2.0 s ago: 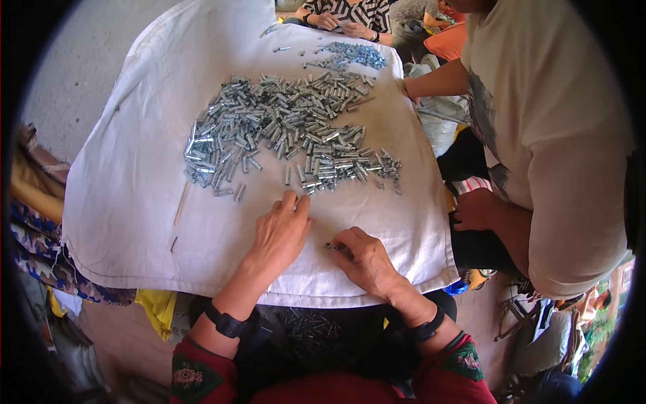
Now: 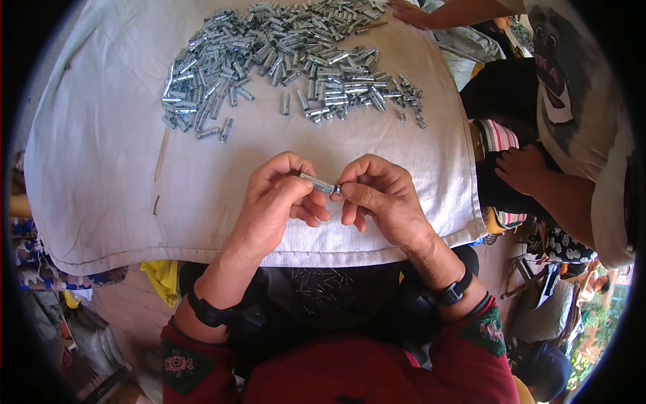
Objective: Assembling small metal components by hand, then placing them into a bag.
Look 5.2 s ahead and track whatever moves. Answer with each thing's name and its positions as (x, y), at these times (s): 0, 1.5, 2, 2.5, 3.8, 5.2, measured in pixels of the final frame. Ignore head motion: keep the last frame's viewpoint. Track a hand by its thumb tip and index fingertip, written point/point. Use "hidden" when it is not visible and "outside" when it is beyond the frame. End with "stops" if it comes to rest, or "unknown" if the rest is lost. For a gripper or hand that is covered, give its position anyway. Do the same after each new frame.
silver metal anchor sleeve: (317, 184) (326, 198) (319, 200) (319, 197) (330, 200) (319, 211)
small metal cone nut: (337, 189) (337, 202) (333, 202) (335, 199) (344, 200) hidden
left hand: (304, 177)/(312, 178) (312, 185)/(331, 195) (304, 190)/(324, 192) (301, 186)/(322, 188) (313, 197)/(332, 193) (312, 202)/(322, 208)
right hand: (347, 188)/(345, 183) (342, 193)/(344, 190) (337, 205)/(343, 203) (342, 193)/(342, 193) (353, 183)/(348, 189) (327, 222)/(333, 211)

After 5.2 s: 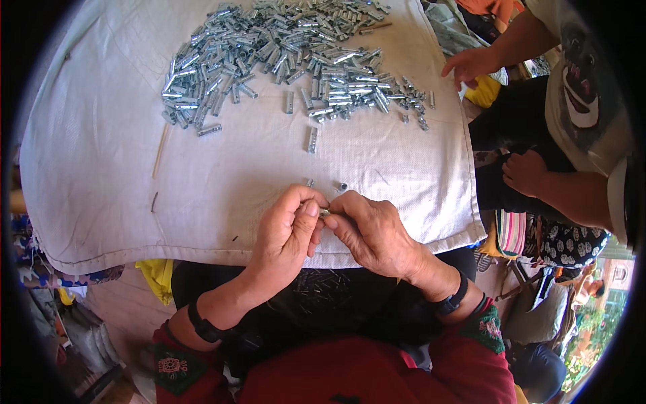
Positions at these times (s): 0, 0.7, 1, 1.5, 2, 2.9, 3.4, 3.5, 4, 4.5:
silver metal anchor sleeve: (313, 140) (313, 140) (313, 140) (319, 140) (305, 176) (324, 192) (318, 206) (315, 211) hidden hidden
small metal cone nut: (342, 187) (342, 187) (342, 187) (341, 190) (340, 193) (341, 193) (333, 211) (327, 214) hidden hidden
left hand: (316, 203)/(326, 208) (323, 232)/(330, 245) (320, 259)/(312, 255) (316, 149)/(308, 138) (302, 178)/(306, 174) (323, 192)/(334, 187) (314, 200)/(334, 202) (311, 207)/(333, 207) (320, 291)/(327, 274) (289, 167)/(285, 133)
right hand: (330, 223)/(336, 212) (327, 255)/(346, 248) (343, 228)/(350, 221) (349, 194)/(350, 189) (350, 194)/(347, 185) (350, 188)/(347, 189) (343, 202)/(339, 208) (338, 207)/(336, 214) (345, 261)/(350, 258) (371, 139)/(382, 109)

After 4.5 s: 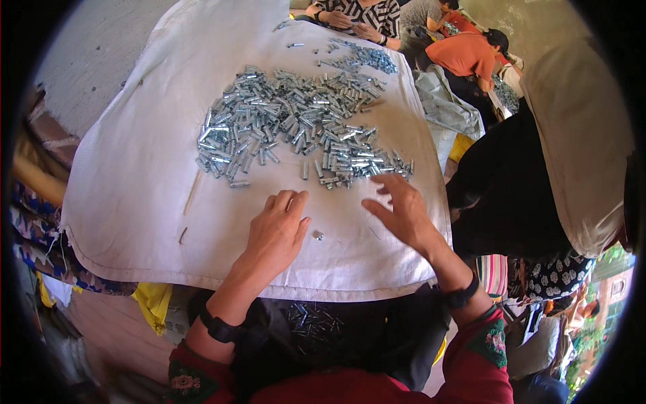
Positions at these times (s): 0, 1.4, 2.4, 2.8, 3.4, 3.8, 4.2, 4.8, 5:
handful of metal sleeves and nuts: (349, 165) (316, 225) (320, 219) stops
silver metal anchor sleeve: hidden hidden hidden (328, 239) (345, 251) (342, 250) (326, 247) stops
small metal cone nut: hidden hidden (363, 233) (360, 235) (354, 248) (355, 246) (347, 255) stops
left hand: (306, 222)/(305, 195) (277, 223)/(281, 205) (294, 234)/(298, 225) (322, 244)/(322, 236) (341, 259)/(339, 251) (339, 264)/(336, 254) (324, 249)/(329, 245) (330, 247)/(337, 245) (329, 246)/(336, 245)
right hand: (368, 204)/(377, 181) (352, 209)/(352, 186) (367, 237)/(372, 230) (364, 241)/(368, 232) (361, 245)/(353, 242) (361, 245)/(350, 240) (354, 254)/(348, 247) (356, 246)/(352, 246) (355, 246)/(350, 248)

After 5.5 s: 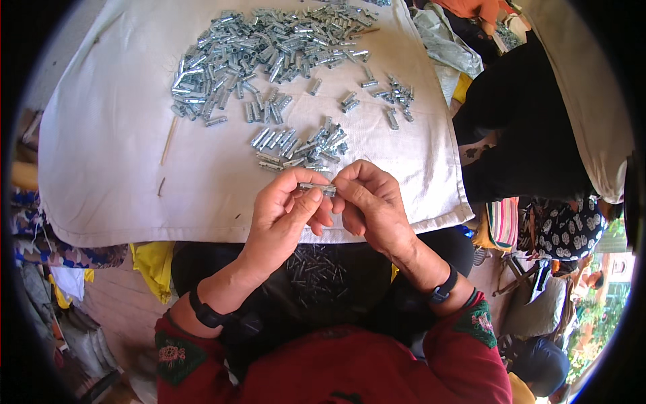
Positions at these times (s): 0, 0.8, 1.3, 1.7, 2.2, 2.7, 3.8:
silver metal anchor sleeve: (316, 189) (358, 352) (376, 386) (344, 335) hidden hidden hidden
small metal cone nut: (333, 191) (382, 350) (384, 385) hidden hidden hidden hidden
silver metal anchor sleeve: hidden hidden hidden hidden hidden (296, 189) (306, 317)
small metal cone nut: hidden hidden hidden hidden (352, 170) hidden (345, 331)
left hand: (318, 193)/(324, 184) (363, 362)/(368, 338) (372, 392)/(381, 375) (350, 332)/(351, 323) (290, 188)/(288, 175) (291, 201)/(286, 194) (316, 321)/(315, 312)
right hand: (344, 184)/(340, 187) (404, 340)/(394, 342) (401, 383)/(392, 375) (361, 330)/(362, 320) (354, 176)/(354, 165) (356, 202)/(358, 197) (356, 330)/(352, 319)

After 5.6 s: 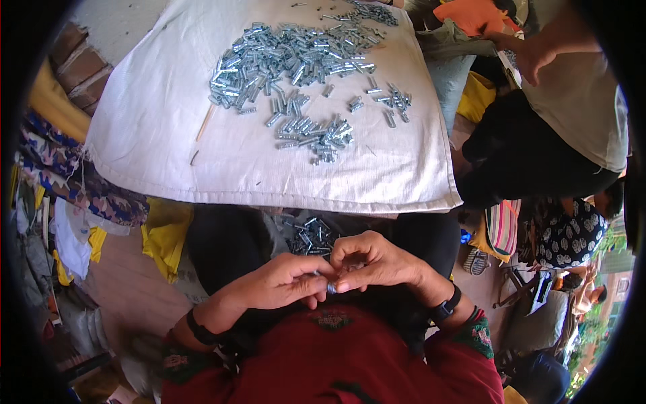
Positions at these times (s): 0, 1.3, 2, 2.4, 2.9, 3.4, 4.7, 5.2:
silver metal anchor sleeve: hidden (316, 161) (319, 163) (320, 166) (321, 167) (317, 186) (325, 208) hidden
small metal cone nut: hidden (334, 162) (334, 164) (334, 167) (329, 169) (321, 186) hidden hidden
left hand: (328, 281)/(334, 285) (318, 162)/(323, 156) (322, 167)/(327, 160) (322, 168)/(330, 161) (312, 159)/(325, 166) (308, 173)/(323, 183) (324, 195)/(329, 205) (314, 157)/(314, 147)
right hand: (337, 287)/(344, 276) (342, 159)/(338, 157) (342, 158)/(339, 159) (342, 159)/(340, 161) (334, 164)/(336, 164) (326, 184)/(332, 192) (332, 183)/(339, 187) (335, 166)/(337, 156)

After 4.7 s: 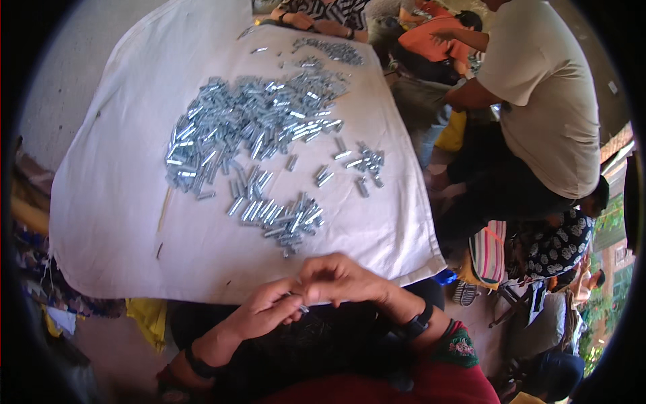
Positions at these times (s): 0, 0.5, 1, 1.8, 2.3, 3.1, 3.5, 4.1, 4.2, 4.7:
silver metal anchor sleeve: hidden hidden hidden (269, 243) (268, 242) (266, 241) (256, 238) (194, 219) (196, 217) hidden
left hand: (299, 295)/(306, 302) (284, 249)/(282, 238) (279, 238)/(279, 228) (274, 243)/(271, 236) (274, 242)/(268, 237) (273, 242)/(266, 238) (266, 238)/(259, 234) (195, 213)/(203, 214) stops
right hand: (306, 285)/(313, 284) (308, 250)/(309, 240) (306, 259)/(303, 250) (306, 259)/(301, 251) (306, 258)/(304, 242) (544, 171)/(537, 166) (508, 195)/(509, 187) (464, 241)/(528, 183) (440, 257)/(516, 188) (391, 279)/(417, 232)

